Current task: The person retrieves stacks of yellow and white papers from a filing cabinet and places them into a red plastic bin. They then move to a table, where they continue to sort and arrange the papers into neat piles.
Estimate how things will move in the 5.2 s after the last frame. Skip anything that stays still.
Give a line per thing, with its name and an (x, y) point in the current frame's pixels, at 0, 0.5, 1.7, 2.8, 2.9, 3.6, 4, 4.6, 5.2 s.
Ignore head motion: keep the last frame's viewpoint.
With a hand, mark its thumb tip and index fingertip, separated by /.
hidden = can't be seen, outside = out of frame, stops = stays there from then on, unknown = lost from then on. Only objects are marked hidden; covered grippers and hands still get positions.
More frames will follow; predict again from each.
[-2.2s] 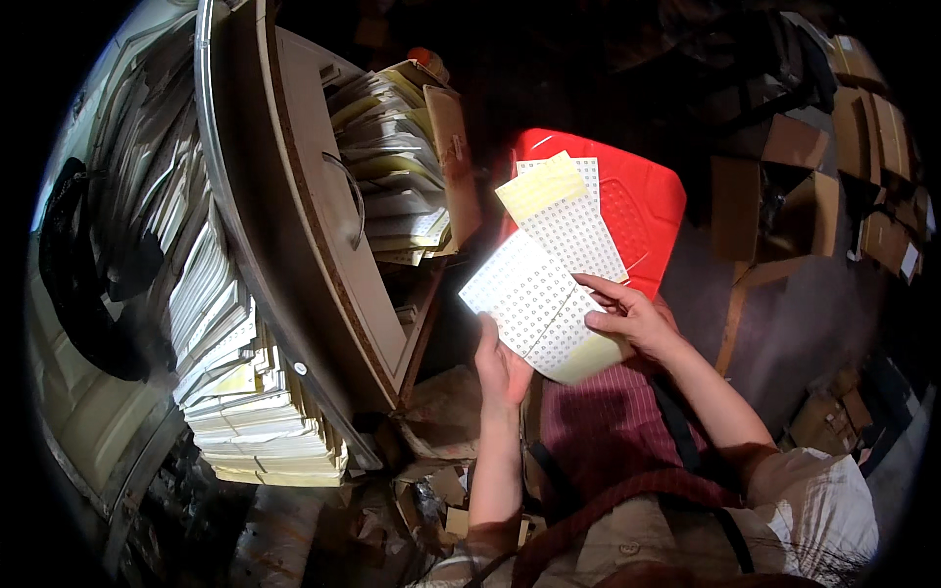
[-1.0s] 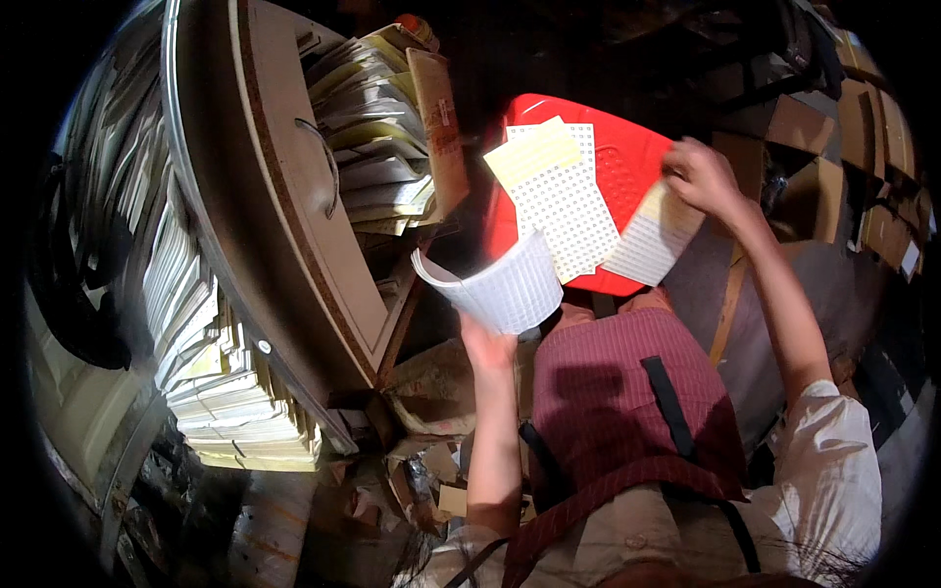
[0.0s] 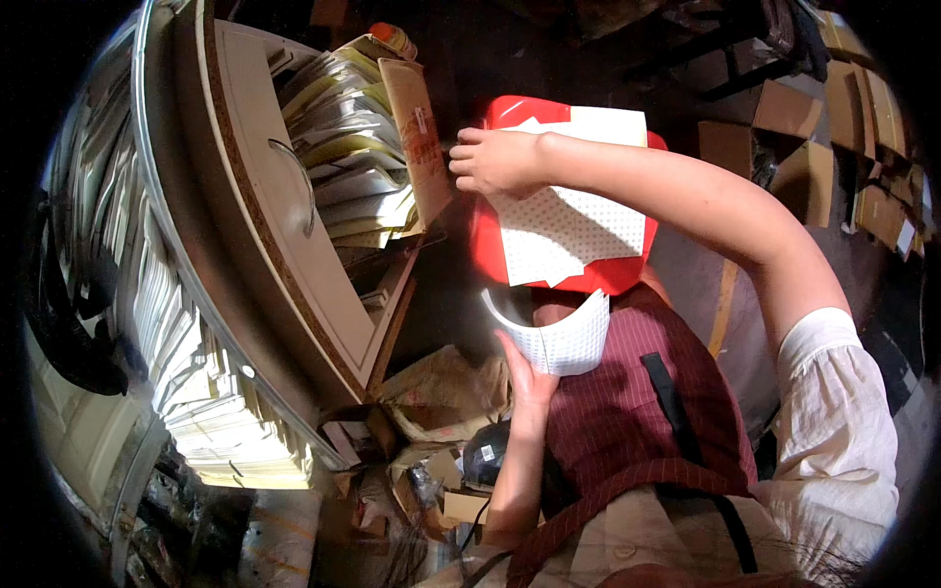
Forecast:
banded stack of white label sheets: (556, 345) (557, 346) (601, 372) (598, 368) stops
label sheet with narrow yellow end: (548, 225) (530, 215) (580, 262) (549, 277) stops
left hand: (503, 330)/(528, 307) (504, 336)/(529, 307) (576, 357)/(581, 366) (561, 350)/(577, 363) (561, 349)/(577, 362) (555, 349)/(573, 352) (555, 351)/(573, 359) (566, 353)/(571, 336) (554, 354)/(574, 338)
right hand: (495, 183)/(471, 179) (600, 173)/(600, 161) (622, 281)/(613, 269) (800, 533)/(813, 568) (801, 532)/(812, 569) (787, 529)/(810, 570) (788, 530)/(803, 568) (782, 529)/(803, 557) (604, 291)/(589, 272)

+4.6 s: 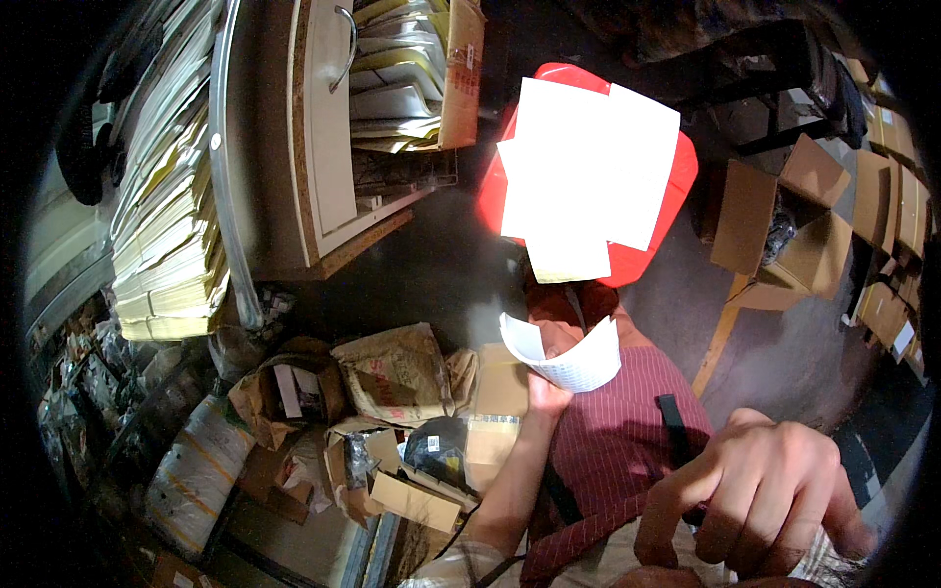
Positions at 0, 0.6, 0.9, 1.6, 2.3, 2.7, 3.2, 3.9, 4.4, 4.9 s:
left hand: (546, 345)/(555, 329) (533, 343)/(558, 331) (529, 345)/(556, 333) (527, 344)/(556, 329) (526, 343)/(555, 328) (530, 342)/(557, 329) (530, 335)/(555, 326) stops
right hand: (808, 535)/(846, 559) (605, 275)/(593, 252) (588, 274)/(570, 255) (580, 262)/(565, 240) (573, 250)/(562, 227) (569, 238)/(559, 214) (568, 225)/(557, 203) (560, 204)/(551, 184) (555, 192)/(546, 172) (552, 179)/(544, 161)

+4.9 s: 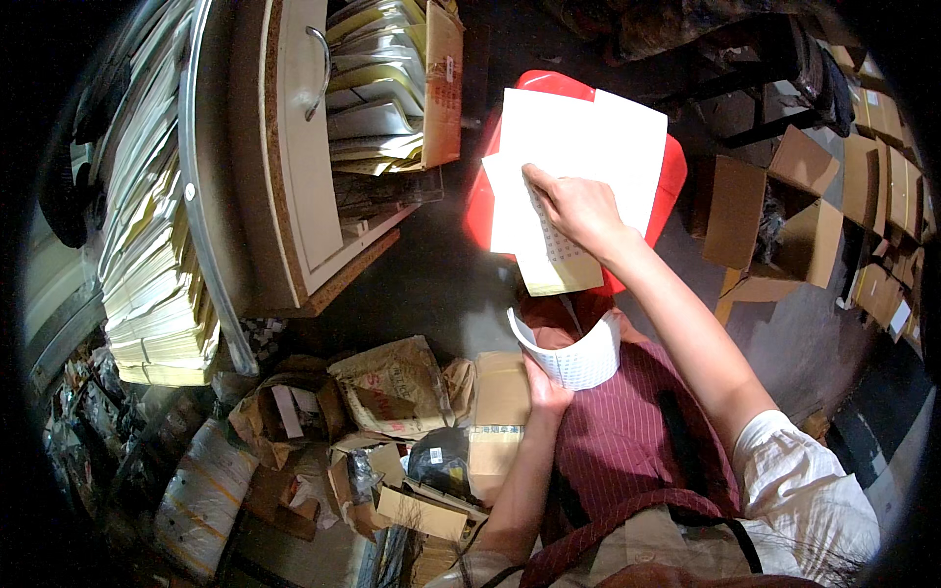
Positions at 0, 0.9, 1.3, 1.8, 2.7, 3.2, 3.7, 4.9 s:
right hand: (539, 191)/(530, 172) (542, 194)/(526, 156) (580, 229)/(564, 195) (620, 281)/(615, 249) (619, 274)/(615, 241) (619, 261)/(617, 231) (624, 250)/(621, 216) (627, 229)/(625, 192)

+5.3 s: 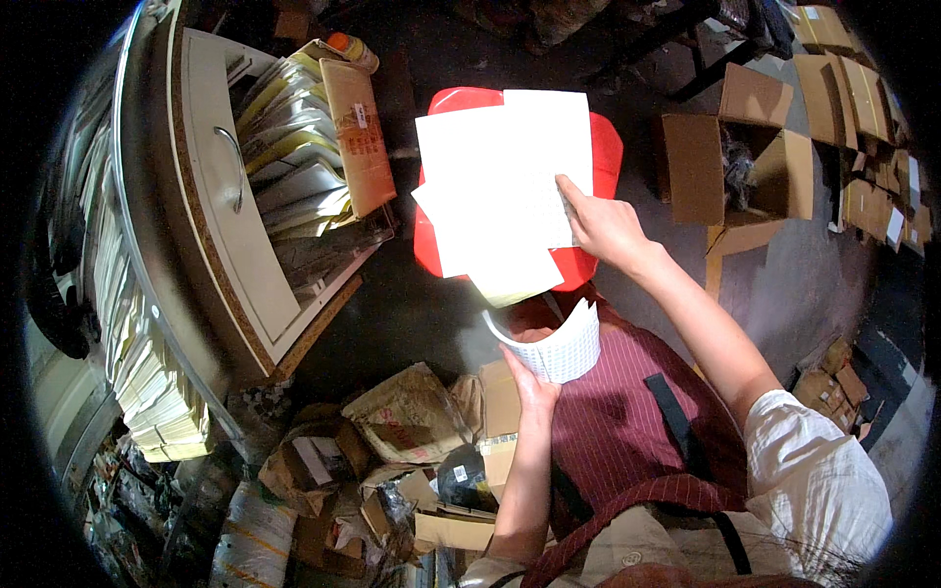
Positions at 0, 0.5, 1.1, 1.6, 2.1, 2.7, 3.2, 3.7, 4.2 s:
banded stack of white label sheets: (553, 357) (553, 357) (535, 325) (512, 283) (544, 230) (530, 250) (507, 272) (517, 302) (458, 209)
left hand: (500, 343)/(530, 330) (502, 341)/(536, 329) (480, 339)/(499, 314) (535, 307)/(515, 282) (472, 288)/(447, 283) (494, 275)/(496, 267) (505, 298)/(483, 262) (495, 327)/(489, 283) (395, 239)/(398, 224)
right hand: (579, 217)/(566, 175) (559, 259)/(558, 245) (566, 317)/(558, 286) (570, 296)/(552, 258) (573, 211)/(569, 201) (557, 217)/(550, 201) (533, 214)/(532, 191) (508, 241)/(499, 205) (530, 176)/(543, 143)

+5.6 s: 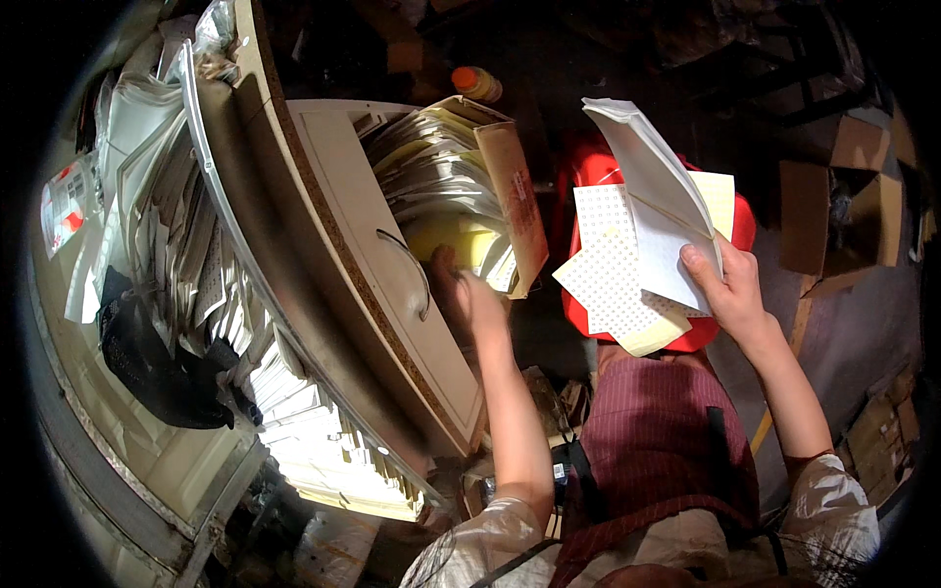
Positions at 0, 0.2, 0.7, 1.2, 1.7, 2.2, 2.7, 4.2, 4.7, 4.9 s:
banded stack of white label sheets: (662, 206) (658, 207) (668, 209) (667, 207) (638, 213) (645, 201) (623, 195) hidden hidden hidden
left hand: (460, 259)/(446, 248) (454, 224)/(437, 230) (456, 201)/(431, 205) (466, 264)/(435, 255) (466, 232)/(451, 221) (457, 200)/(439, 199) (466, 234)/(452, 225) (502, 249)/(478, 231) (499, 252)/(484, 239) (501, 249)/(490, 234)
right hand: (690, 252)/(685, 229) (688, 254)/(683, 225) (694, 253)/(690, 218) (695, 252)/(691, 218) (665, 261)/(664, 217) (672, 247)/(670, 207) (666, 243)/(665, 200) (450, 240)/(440, 235) (420, 221)/(424, 214) (437, 244)/(440, 235)

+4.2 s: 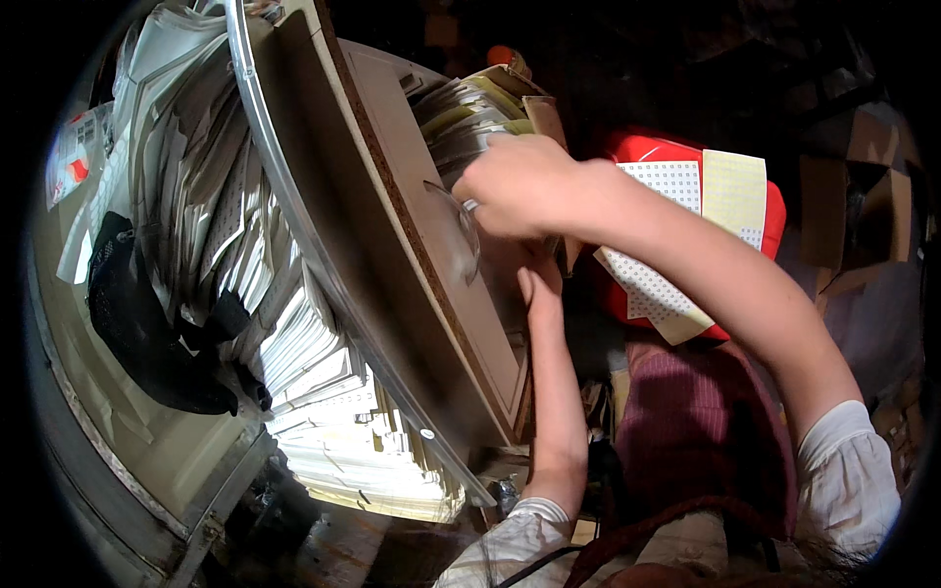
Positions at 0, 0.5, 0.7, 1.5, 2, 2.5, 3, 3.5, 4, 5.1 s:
label sheet with wide yellow end: (734, 210) (734, 210) (734, 210) (734, 210) (743, 231) (860, 360) hidden hidden hidden hidden
label sheet with narrow yellow end: (651, 291) (651, 291) (651, 291) (651, 291) (697, 273) (864, 396) hidden hidden hidden hidden
white label sheet: (665, 184) (665, 184) (665, 184) (665, 184) (707, 189) (908, 353) hidden hidden hidden hidden
left hand: (532, 234)/(508, 215) (528, 237)/(512, 225) (531, 233)/(518, 218) (574, 261)/(542, 236) (644, 249)/(609, 215) (807, 334)/(805, 305) unknown
right hand: (492, 209)/(479, 206) (454, 193)/(456, 189) (468, 224)/(470, 214) (553, 229)/(540, 196) (744, 198)/(756, 177) (868, 357)/(869, 343) unknown

